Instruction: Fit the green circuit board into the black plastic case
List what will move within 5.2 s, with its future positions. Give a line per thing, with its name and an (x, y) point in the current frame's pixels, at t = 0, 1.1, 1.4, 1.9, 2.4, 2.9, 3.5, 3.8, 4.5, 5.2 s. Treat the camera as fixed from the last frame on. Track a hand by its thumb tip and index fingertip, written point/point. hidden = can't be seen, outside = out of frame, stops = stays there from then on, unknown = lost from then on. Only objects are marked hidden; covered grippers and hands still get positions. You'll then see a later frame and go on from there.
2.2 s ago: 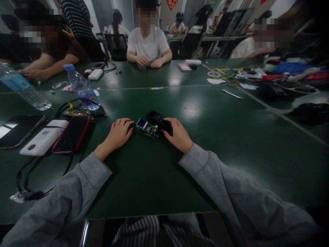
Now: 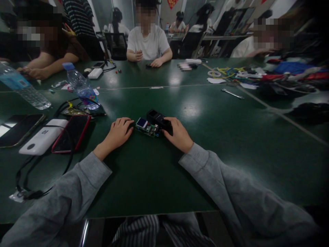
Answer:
black plastic case: (159, 121) (160, 121) (158, 121) (159, 114) (152, 122) (152, 122) (151, 123) (150, 126) (154, 124) (154, 124)
right hand: (164, 130)/(163, 119) (164, 130)/(163, 120) (163, 131)/(162, 120) (164, 128)/(166, 115) (159, 135)/(159, 120) (160, 134)/(155, 121) (159, 135)/(155, 123) (158, 136)/(153, 124) (159, 134)/(155, 122) (160, 134)/(157, 122)

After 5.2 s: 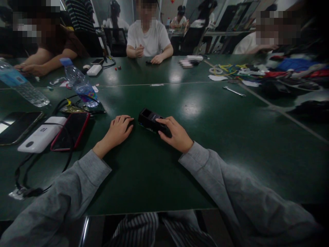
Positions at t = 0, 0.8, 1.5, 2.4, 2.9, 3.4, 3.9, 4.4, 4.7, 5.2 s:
black plastic case: (154, 121) (154, 121) (154, 122) (153, 121) (153, 123) (153, 123) (153, 119) (170, 107) (167, 116) (166, 115)
right hand: (160, 132)/(157, 120) (160, 132)/(157, 120) (160, 133)/(157, 120) (162, 131)/(156, 121) (161, 132)/(156, 122) (160, 133)/(156, 123) (161, 130)/(158, 119) (175, 118)/(176, 106) (171, 123)/(171, 113) (171, 121)/(170, 111)

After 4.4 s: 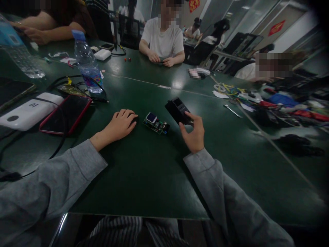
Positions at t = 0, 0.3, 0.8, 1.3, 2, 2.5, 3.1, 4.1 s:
black plastic case: (179, 112) (172, 120) (172, 118) (161, 119) (158, 125) stops
right hand: (181, 124)/(186, 112) (175, 127)/(177, 118) (176, 126)/(177, 116) (166, 132)/(168, 119) (163, 136)/(161, 122) stops

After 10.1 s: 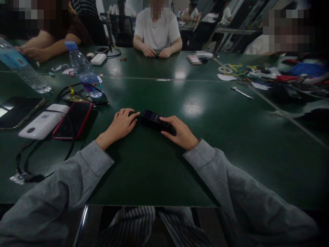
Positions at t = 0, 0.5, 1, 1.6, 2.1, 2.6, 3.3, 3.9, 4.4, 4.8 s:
right hand: (163, 132)/(160, 119) (163, 132)/(160, 119) (163, 132)/(160, 118) (163, 132)/(160, 119) (163, 132)/(160, 118) (163, 132)/(160, 118) (163, 130)/(175, 103) (162, 133)/(161, 113) (163, 131)/(158, 117) (164, 130)/(160, 115)

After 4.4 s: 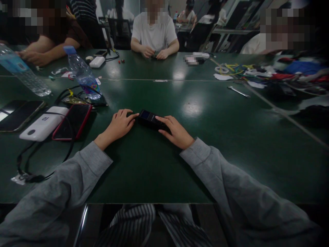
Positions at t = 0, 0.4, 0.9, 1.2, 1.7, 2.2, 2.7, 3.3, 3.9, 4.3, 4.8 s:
black plastic case: (153, 121) (153, 119) (158, 110) (170, 104) (168, 111) (168, 110) (168, 111) (168, 112) (174, 103) (154, 117) (152, 121)
right hand: (160, 131)/(155, 117) (161, 129)/(157, 115) (165, 123)/(165, 106) (175, 115)/(176, 100) (173, 119)/(171, 107) (172, 119)/(171, 106) (170, 120)/(171, 107) (171, 120)/(171, 108) (177, 115)/(181, 99) (162, 128)/(160, 112) (160, 131)/(156, 117)

